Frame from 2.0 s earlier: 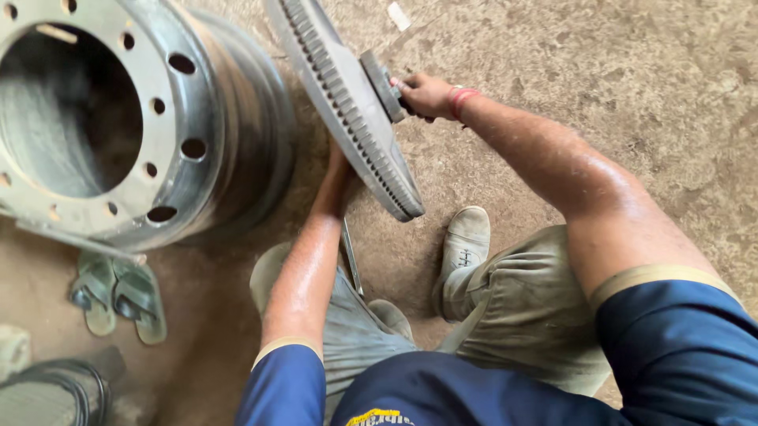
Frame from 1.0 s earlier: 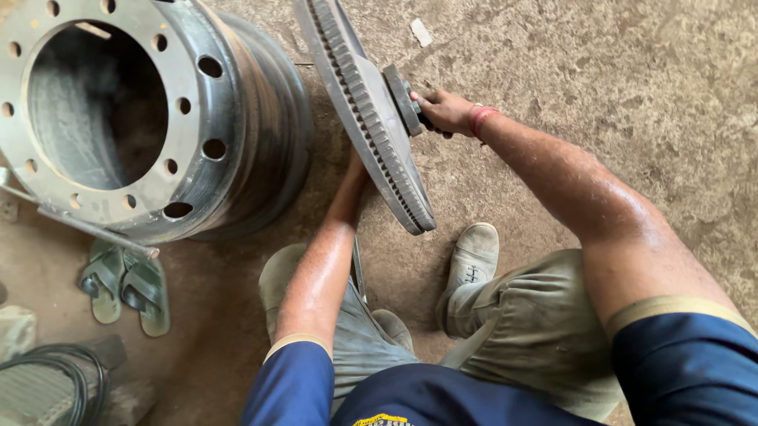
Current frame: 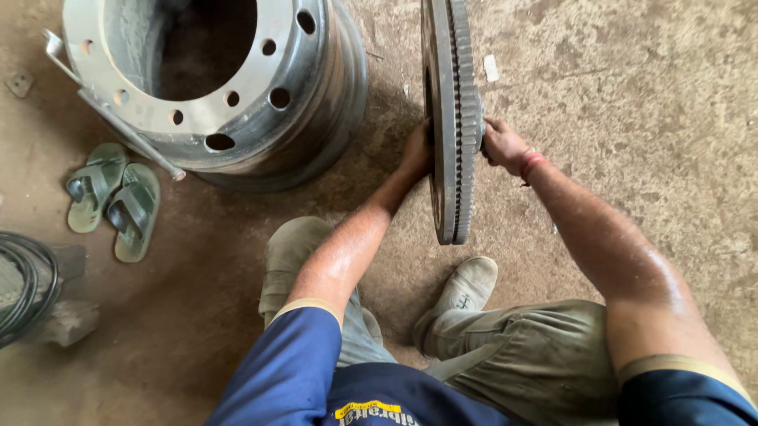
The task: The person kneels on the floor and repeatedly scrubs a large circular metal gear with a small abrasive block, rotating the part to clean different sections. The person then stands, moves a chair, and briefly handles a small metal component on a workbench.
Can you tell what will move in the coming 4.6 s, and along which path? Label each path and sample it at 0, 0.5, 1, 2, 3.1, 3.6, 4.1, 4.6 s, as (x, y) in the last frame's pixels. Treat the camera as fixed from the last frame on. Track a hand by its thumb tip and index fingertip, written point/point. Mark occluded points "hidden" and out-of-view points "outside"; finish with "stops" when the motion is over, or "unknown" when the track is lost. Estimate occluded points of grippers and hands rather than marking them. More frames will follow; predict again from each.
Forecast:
large toothed metal flywheel gear: (451, 116) (452, 124) (465, 117) (377, 153) (377, 153) (404, 125) (400, 114) (401, 83)
small dark abrasive block: hidden hidden hidden (286, 158) (261, 202) (205, 73) (231, 65) hidden
left hand: (442, 132)/(445, 123) (441, 131)/(448, 128) (443, 139)/(442, 125) (295, 164)/(289, 161) (269, 200)/(269, 200) (216, 79)/(211, 78) (255, 74)/(230, 61) (261, 78)/(234, 74)
right hand: (478, 123)/(474, 121) (478, 125)/(470, 122) (505, 134)/(499, 126) (420, 234)/(427, 237) (442, 161)/(480, 96) (434, 144)/(484, 88) (433, 140)/(474, 85) (434, 62)/(460, 2)

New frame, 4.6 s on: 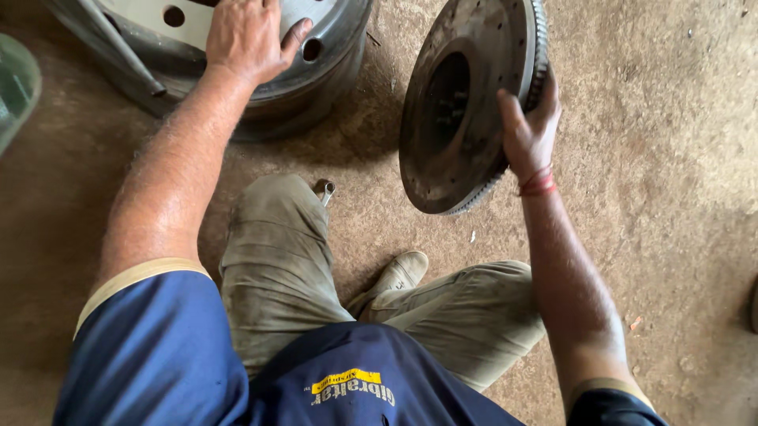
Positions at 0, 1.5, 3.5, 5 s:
large toothed metal flywheel gear: (470, 101) outside (391, 23) (391, 23)
bent metal bar tool: (118, 45) (118, 45) (118, 45) (69, 93)
left hand: (308, 26)/(268, 4) (300, 18)/outside (277, 2)/outside (155, 157)/(138, 163)
right hand: (506, 96)/(534, 58) outside (389, 213)/(387, 192) (403, 272)/(402, 245)

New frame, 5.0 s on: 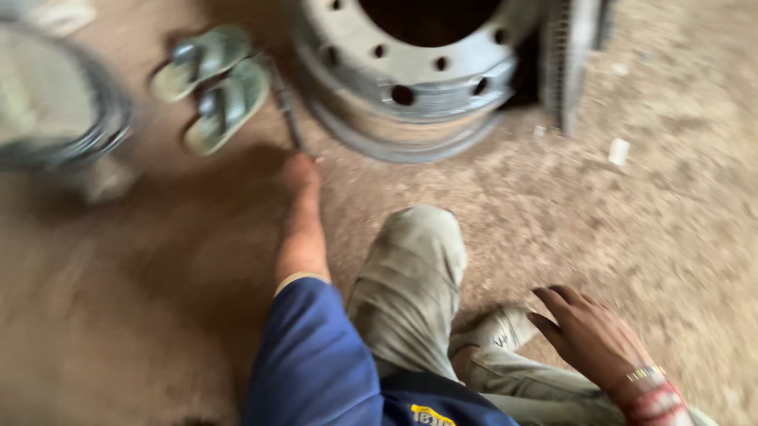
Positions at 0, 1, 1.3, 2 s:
steel truck wheel rim: (415, 59) (422, 41) (435, 1) outside
bent metal bar tool: (284, 104) (380, 190) stops
small dark abrasive block: hidden (466, 31) (451, 40) (450, 46)
left hand: (320, 161)/(306, 164) (471, 56)/(464, 28) (469, 48)/(449, 38) (457, 51)/(445, 40)
right hand: (535, 318)/(536, 289) (526, 291)/(541, 279) (536, 266)/(547, 255) (525, 257)/(525, 246)

